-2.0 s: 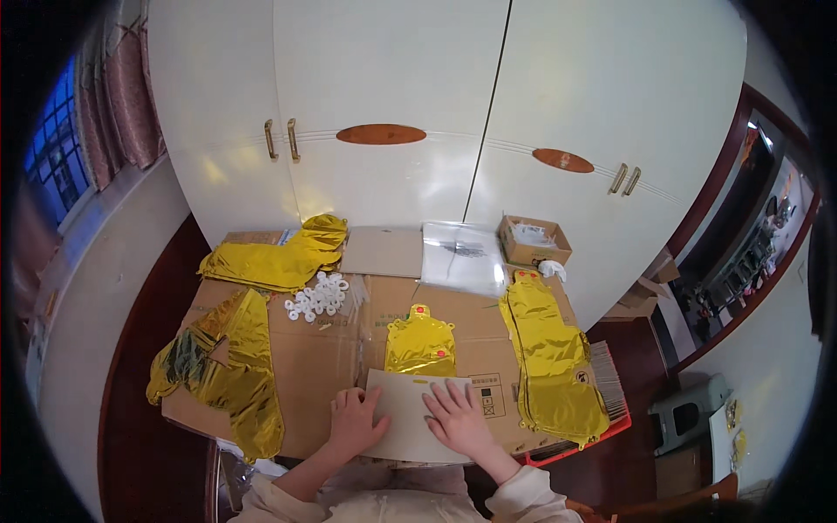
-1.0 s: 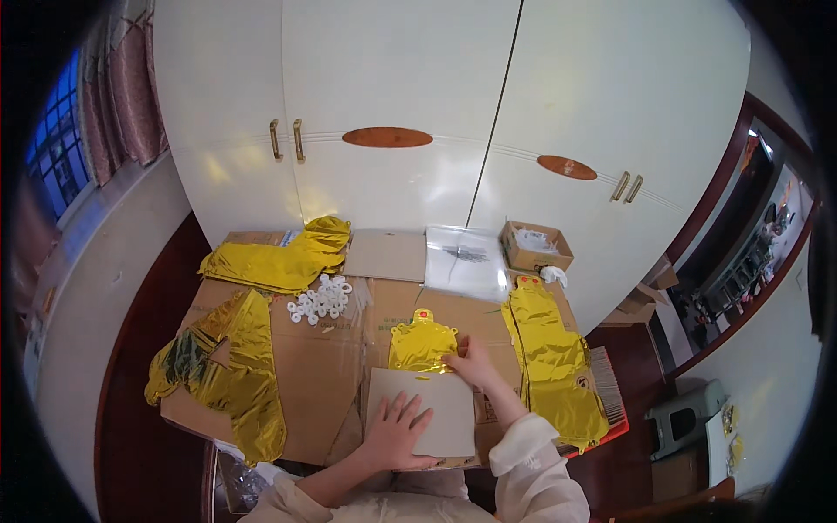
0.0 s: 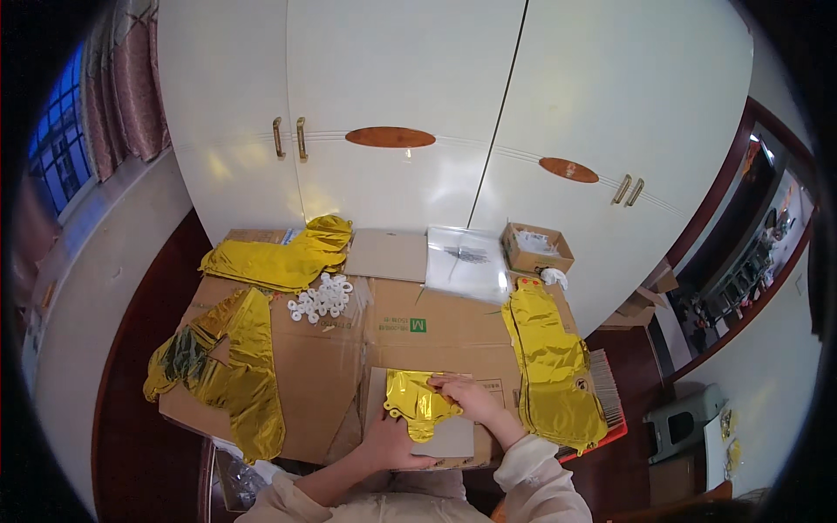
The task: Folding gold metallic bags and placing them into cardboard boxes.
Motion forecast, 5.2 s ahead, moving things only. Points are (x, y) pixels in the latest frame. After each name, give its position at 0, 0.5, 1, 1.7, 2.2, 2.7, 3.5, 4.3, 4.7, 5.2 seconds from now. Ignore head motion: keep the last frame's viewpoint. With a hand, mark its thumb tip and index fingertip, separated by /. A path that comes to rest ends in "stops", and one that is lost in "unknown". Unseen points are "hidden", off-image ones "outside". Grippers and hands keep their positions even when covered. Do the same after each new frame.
left hand: (433, 460)/(431, 415) (395, 434)/(389, 416) (424, 397)/(419, 368) (426, 402)/(431, 379) (430, 403)/(433, 378) (429, 403)/(436, 382) (428, 405)/(433, 381) (391, 389)/(388, 360) (426, 398)/(443, 376) (431, 398)/(445, 376)
right hand: (443, 406)/(447, 397) (447, 404)/(447, 397) (448, 404)/(442, 393) (459, 400)/(453, 391) (442, 400)/(447, 373) (433, 461)/(436, 427) (430, 400)/(441, 373) (431, 411)/(452, 374) (432, 437)/(445, 395) (457, 447)/(446, 435)

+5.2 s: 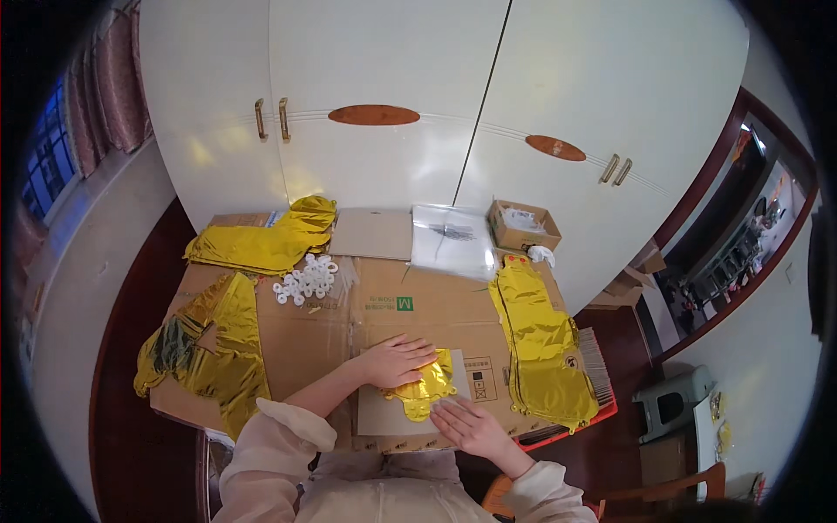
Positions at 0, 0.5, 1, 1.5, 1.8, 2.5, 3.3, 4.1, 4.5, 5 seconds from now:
grey cardboard backing card: (411, 397) (554, 368) (518, 356) stops
left hand: (420, 378)/(433, 356) (421, 383)/(437, 360) (419, 385)/(436, 364) (420, 386)/(436, 364) (417, 388)/(433, 363) (409, 386)/(426, 363) (409, 369)/(424, 357) (408, 365)/(424, 356) (408, 362)/(424, 354) (410, 376)/(426, 360)
right hand: (449, 428)/(437, 416) (574, 417)/(573, 404) (512, 393)/(504, 373) (443, 368)/(441, 352) (443, 375)/(443, 354) (431, 426)/(432, 410) (419, 378)/(431, 363) (395, 404)/(401, 380) (392, 407)/(406, 388) (389, 417)/(393, 389)

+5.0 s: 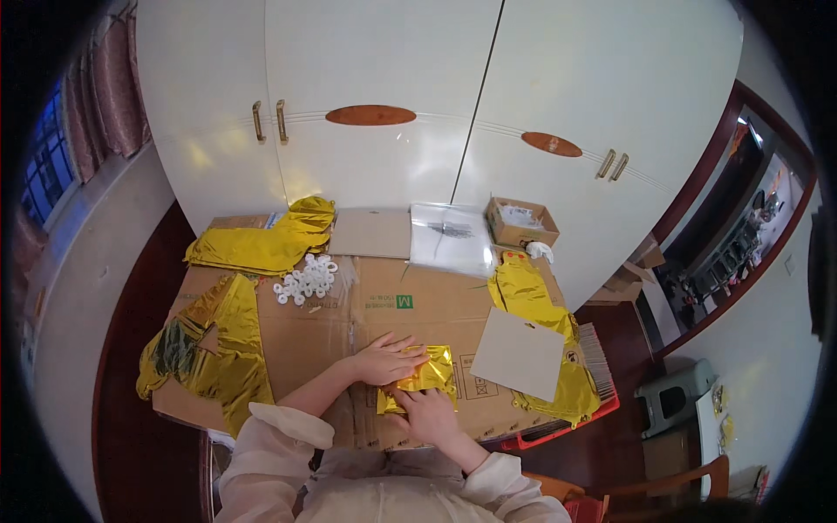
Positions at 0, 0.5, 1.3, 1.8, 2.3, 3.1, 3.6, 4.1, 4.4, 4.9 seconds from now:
gold metallic foil bag: (418, 378) (415, 383) (414, 448) (391, 378) (380, 381) (416, 410) (418, 415) (415, 424) (414, 425) (364, 405)
grey cardboard backing card: (518, 354) (518, 354) (518, 354) (520, 356) (431, 409) (424, 403) (428, 413) (424, 422) (424, 423) (374, 403)
left hand: (410, 373)/(426, 358) (410, 387)/(425, 363) (383, 459)/(403, 443) (369, 392)/(373, 377) (368, 406)/(369, 395) (441, 460)/(457, 462) (414, 451)/(425, 459) (407, 444)/(424, 448) (404, 455)/(412, 457) (353, 441)/(360, 436)
right hand: (390, 415)/(394, 387) (424, 393)/(430, 359) (448, 455)/(434, 443) (487, 399)/(507, 367) (445, 403)/(449, 373) (433, 412)/(433, 381) (436, 413)/(431, 382) (430, 419)/(431, 386) (431, 414)/(427, 380) (453, 276)/(451, 260)

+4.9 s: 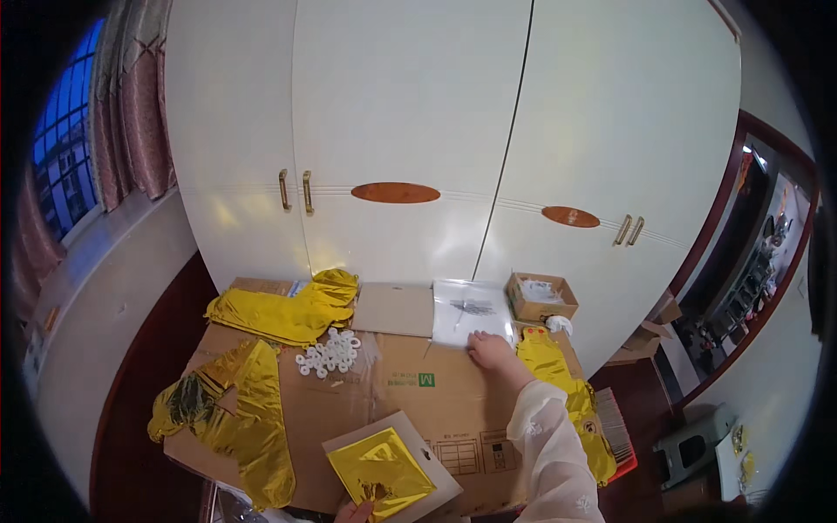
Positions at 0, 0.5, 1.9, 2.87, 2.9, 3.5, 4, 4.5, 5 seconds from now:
gold metallic foil bag: (381, 473) (381, 472) (385, 459) (381, 453) (381, 453) (381, 452) (393, 455) stops
grey cardboard backing card: (391, 472) (391, 470) (394, 460) (389, 455) (389, 455) (387, 453) (399, 455) stops
clear plastic sleeve: (471, 315) (472, 316) (453, 405) (444, 400) (444, 400) (451, 400) (454, 409) (441, 405) (445, 402)
left hand: (367, 506)/(375, 501) (370, 499)/(378, 505) (378, 486)/(384, 479) (373, 481)/(379, 475) (373, 481)/(379, 475) (371, 480)/(375, 473) (391, 480)/(395, 473) (401, 481)/(405, 476) (406, 481)/(411, 476)
right hand: (474, 352)/(472, 336) (475, 339)/(479, 337) (434, 438)/(433, 432) (448, 453)/(449, 450) (447, 453)/(448, 450) (455, 457)/(457, 456) (447, 454)/(452, 451) (429, 430)/(433, 427) (427, 437)/(429, 434)

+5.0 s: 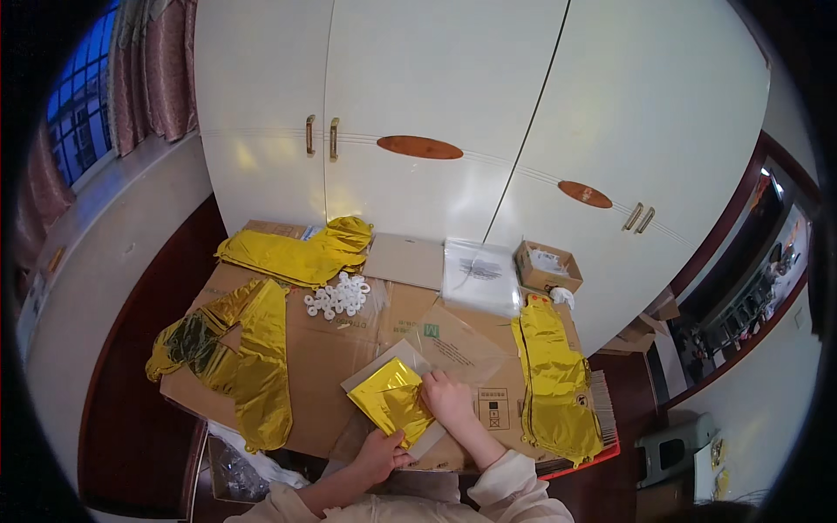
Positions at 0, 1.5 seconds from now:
grey cardboard backing card: (399, 399) (419, 390)

